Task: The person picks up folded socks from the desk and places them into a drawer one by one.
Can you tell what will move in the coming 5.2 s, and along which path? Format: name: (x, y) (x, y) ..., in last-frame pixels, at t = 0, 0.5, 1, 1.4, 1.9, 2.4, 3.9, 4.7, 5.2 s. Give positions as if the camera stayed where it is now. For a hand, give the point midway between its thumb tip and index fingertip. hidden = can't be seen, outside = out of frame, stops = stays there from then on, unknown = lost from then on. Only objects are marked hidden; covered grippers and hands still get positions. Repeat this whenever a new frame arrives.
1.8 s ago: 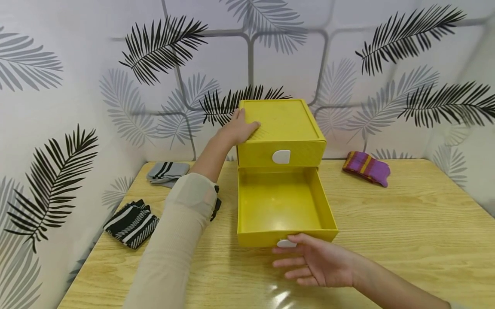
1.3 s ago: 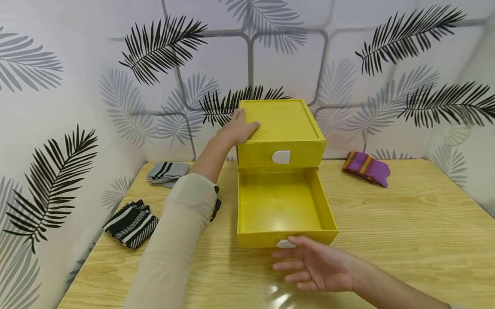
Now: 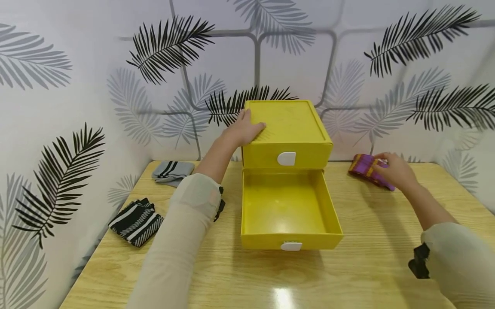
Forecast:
purple socks with orange stripes: (371, 171) (373, 170) (366, 185) (369, 196) (369, 196) (363, 197) (366, 189) (351, 200) (317, 203)
right hand: (364, 161) (361, 176) (350, 187) (360, 186) (358, 187) (358, 188) (363, 177) (350, 184) (319, 188)

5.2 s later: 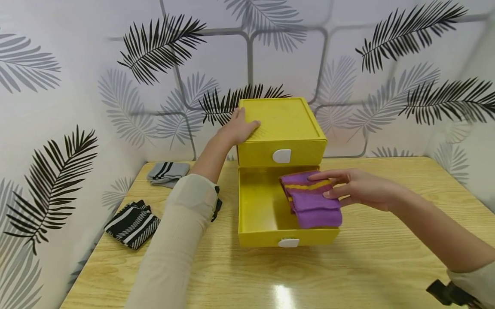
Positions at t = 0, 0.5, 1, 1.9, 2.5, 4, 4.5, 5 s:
purple socks with orange stripes: (312, 199) (294, 204) (296, 207) stops
right hand: (314, 184) (296, 193) (300, 196) (300, 114) (300, 115) unknown

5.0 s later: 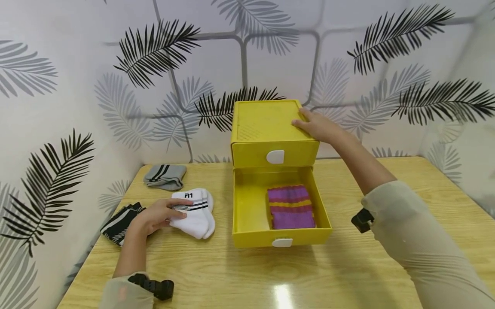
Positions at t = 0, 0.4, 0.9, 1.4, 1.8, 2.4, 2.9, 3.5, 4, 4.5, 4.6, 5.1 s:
white socks with black stripes and logo: (193, 212) (194, 208) (193, 202) (196, 195) (208, 194) (237, 195) (261, 198) (267, 202) (264, 204) stops
left hand: (196, 204) (196, 200) (193, 194) (195, 189) (206, 187) (230, 187) (255, 189) (262, 196) (257, 184) (270, 207) (265, 206) (258, 197)

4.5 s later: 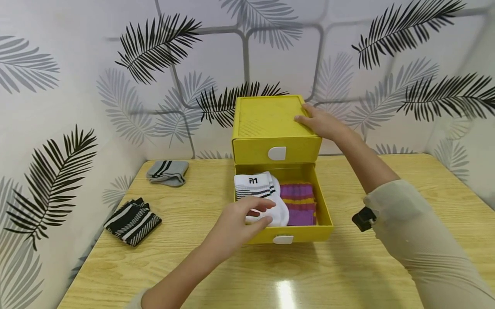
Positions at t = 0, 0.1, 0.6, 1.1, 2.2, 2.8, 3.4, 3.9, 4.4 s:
yellow plastic drawer with white handle: (280, 206) (280, 206) (280, 206) (280, 206) (280, 199) (279, 191) (277, 182) (275, 177) (275, 175)
left hand: (271, 204) (266, 203) (259, 194) (295, 231) (290, 221) (288, 205) (284, 185) (282, 176) (284, 191)

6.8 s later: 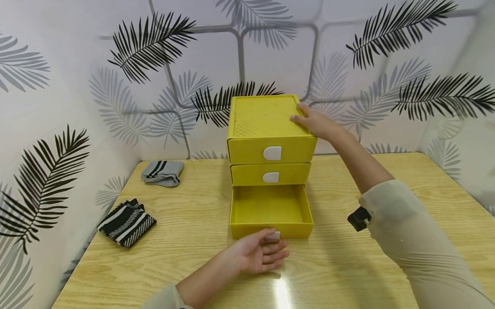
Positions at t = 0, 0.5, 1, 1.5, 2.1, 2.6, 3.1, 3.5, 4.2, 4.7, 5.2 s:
black socks with white stripes: (127, 223) (127, 223) (127, 223) (127, 223) (127, 223) (127, 223) (132, 220) (139, 215) (143, 210) (154, 211) (163, 204)
left hand: (277, 227) (278, 237) (280, 241) (267, 224) (166, 177) (131, 197) (140, 211) (150, 204) (154, 197) (156, 199) (163, 192)

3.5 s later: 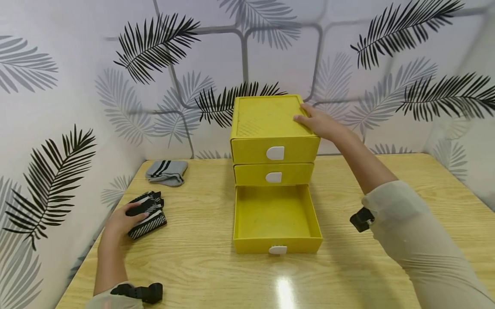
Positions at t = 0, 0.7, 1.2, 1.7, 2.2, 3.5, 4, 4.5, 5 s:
black socks with white stripes: (144, 215) (148, 210) (158, 211) (168, 205) (193, 198) (272, 214) (284, 211) (291, 215) (290, 216)
left hand: (154, 204) (158, 197) (160, 199) (167, 192) (190, 186) (263, 197) (274, 195) (282, 199) (280, 202)

